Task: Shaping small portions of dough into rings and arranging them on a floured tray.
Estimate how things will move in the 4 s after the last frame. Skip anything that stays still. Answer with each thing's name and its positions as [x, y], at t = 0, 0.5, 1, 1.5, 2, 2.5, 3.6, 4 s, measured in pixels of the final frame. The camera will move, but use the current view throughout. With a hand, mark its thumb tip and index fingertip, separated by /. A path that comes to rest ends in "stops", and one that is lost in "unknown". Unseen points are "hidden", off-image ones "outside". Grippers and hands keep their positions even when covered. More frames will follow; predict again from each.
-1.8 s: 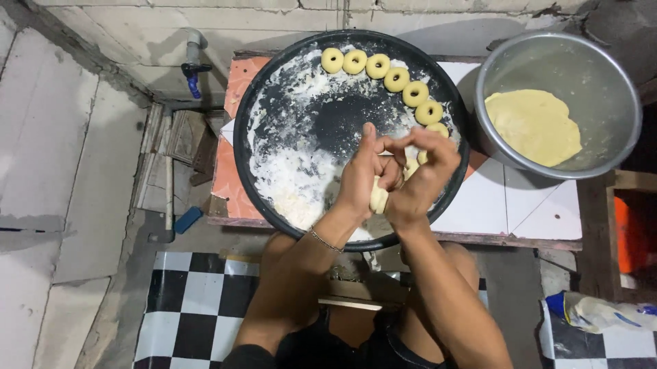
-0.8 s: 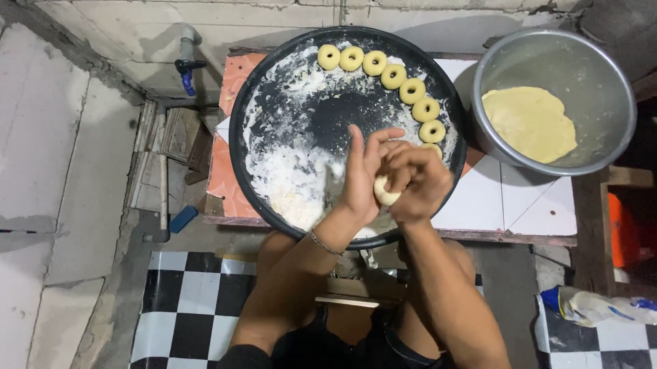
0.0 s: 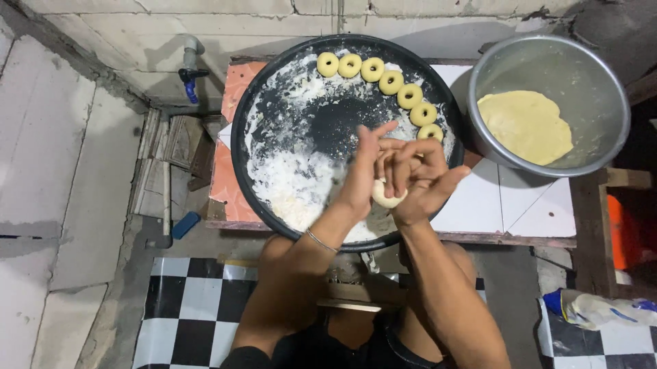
left hand: [358, 127]/[396, 121] [331, 132]/[391, 134] [346, 136]/[394, 124] [338, 133]/[390, 121] [330, 137]/[380, 141] [360, 138]/[404, 151] [334, 133]/[385, 127] [346, 133]/[398, 134]
right hand: [471, 173]/[400, 154] [402, 176]/[379, 140] [408, 149]/[412, 118] [464, 163]/[382, 162] [448, 185]/[385, 165] [418, 149]/[397, 124] [451, 176]/[385, 168] [422, 140]/[417, 124]

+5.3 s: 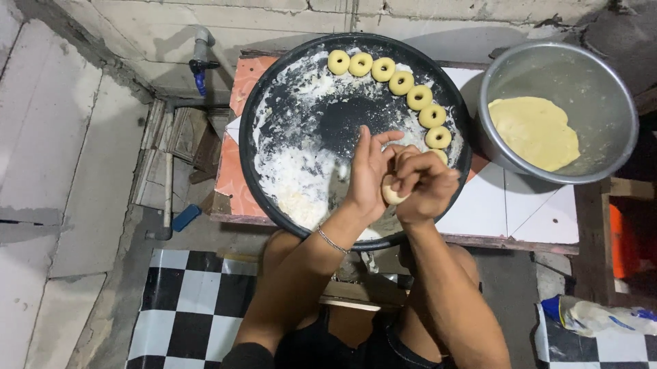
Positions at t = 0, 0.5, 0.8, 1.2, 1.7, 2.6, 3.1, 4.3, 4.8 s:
small pale dough ball: [392, 191] [389, 188] [396, 193] [390, 187] [394, 193] [383, 190] [370, 188] [380, 187] [383, 184]
left hand: [357, 132]/[398, 136] [358, 134]/[405, 131] [357, 129]/[406, 130] [361, 136]/[410, 130] [355, 126]/[410, 130] [347, 127]/[404, 137] [326, 133]/[377, 142] [338, 129]/[392, 118] [361, 125]/[401, 146]
right hand: [459, 174]/[399, 177] [425, 154]/[409, 125] [466, 181]/[399, 177] [421, 140]/[408, 127] [474, 175]/[399, 163] [449, 185]/[381, 169] [385, 201]/[356, 163] [422, 144]/[383, 157] [428, 154]/[399, 142]

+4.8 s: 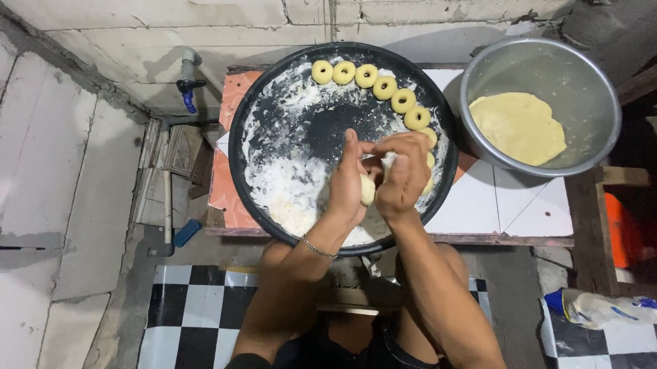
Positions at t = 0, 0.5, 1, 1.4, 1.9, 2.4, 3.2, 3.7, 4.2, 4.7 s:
left hand: [342, 133]/[383, 150] [340, 151]/[373, 133] [327, 138]/[379, 132] [338, 139]/[375, 150] [342, 143]/[379, 130] [335, 153]/[374, 141] [315, 142]/[364, 126] [347, 145]/[392, 134] [320, 144]/[371, 138] [343, 139]/[389, 143]
right hand: [404, 158]/[378, 147] [398, 151]/[380, 119] [454, 165]/[383, 168] [407, 161]/[378, 139] [408, 156]/[388, 124] [433, 176]/[387, 146] [364, 141]/[370, 128] [450, 166]/[385, 148] [440, 190]/[372, 191] [405, 173]/[383, 145]

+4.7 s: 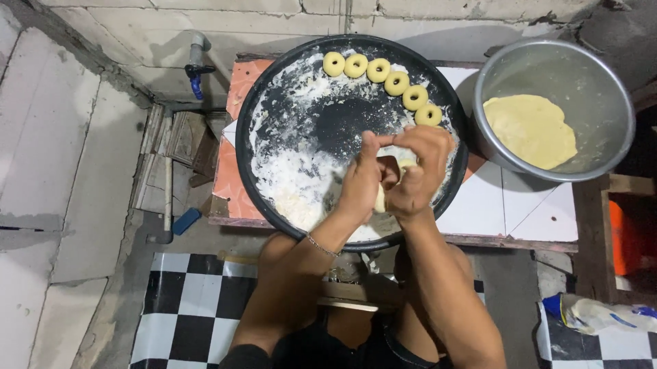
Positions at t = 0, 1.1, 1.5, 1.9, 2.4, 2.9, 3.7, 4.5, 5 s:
left hand: [357, 135]/[402, 141] [340, 134]/[386, 137] [330, 131]/[380, 120] [360, 136]/[399, 125] [331, 137]/[381, 129] [354, 136]/[406, 160] [363, 146]/[411, 143] [355, 139]/[399, 142] [345, 134]/[391, 130]
right hand: [421, 172]/[398, 142] [435, 172]/[379, 171] [432, 169]/[376, 149] [450, 162]/[391, 136] [465, 180]/[384, 169] [417, 141]/[399, 128] [469, 156]/[434, 127] [433, 146]/[410, 119] [451, 155]/[387, 162]

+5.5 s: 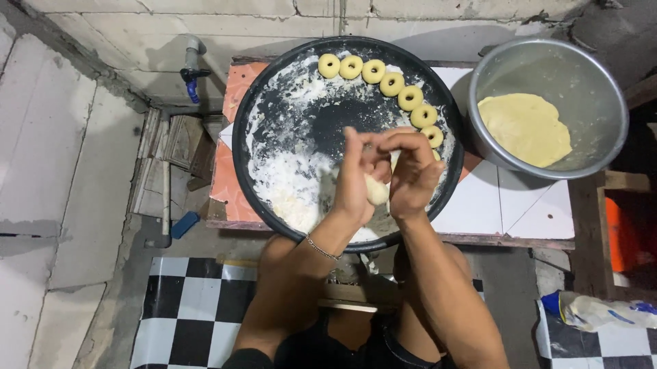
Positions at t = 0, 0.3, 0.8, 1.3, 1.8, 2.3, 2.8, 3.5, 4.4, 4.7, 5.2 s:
small pale dough ball: [376, 191] [394, 187] [374, 190] [378, 189] [376, 195] [376, 197] [383, 189] [386, 186] [388, 181] [407, 183] [346, 131]
left hand: [341, 130]/[385, 136] [360, 133]/[379, 127] [345, 134]/[391, 140] [357, 140]/[400, 138] [337, 129]/[389, 133] [349, 134]/[393, 172] [363, 137]/[409, 137] [355, 136]/[396, 130] [378, 150]/[414, 139] [428, 176]/[435, 151] [333, 112]/[360, 113]
right hand: [447, 167]/[381, 144] [459, 138]/[395, 149] [388, 180]/[376, 136] [429, 164]/[375, 139] [441, 189]/[371, 183] [432, 176]/[382, 150] [447, 161]/[392, 146] [447, 151]/[404, 134] [438, 150]/[412, 117] [487, 123]/[461, 111] [428, 118]/[413, 119]

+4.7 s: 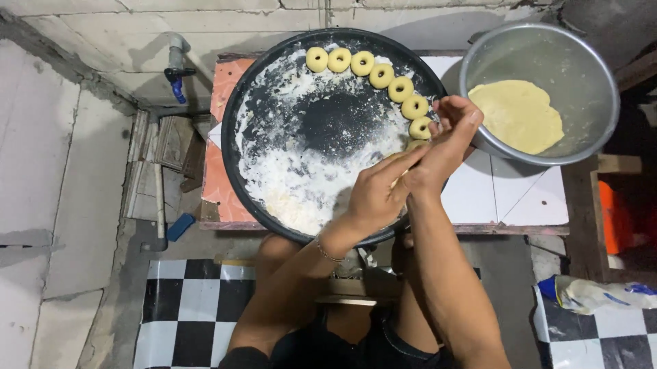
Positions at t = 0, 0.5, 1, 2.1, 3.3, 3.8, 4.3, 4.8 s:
small pale dough ball: [398, 178] [335, 127] [289, 121] [339, 131] [297, 122] [329, 131] [335, 132] [350, 132]
left hand: [419, 171]/[426, 145] [321, 108]/[350, 108] [274, 101]/[302, 96] [328, 112]/[356, 127] [276, 105]/[309, 115] [319, 108]/[343, 128] [315, 109]/[353, 128] [363, 124]/[354, 123]
right hand: [477, 114]/[451, 103] [417, 111]/[402, 112] [329, 192]/[319, 173] [363, 153]/[349, 122] [333, 220]/[315, 188] [350, 167]/[332, 120] [343, 156]/[351, 104] [357, 149]/[359, 109]

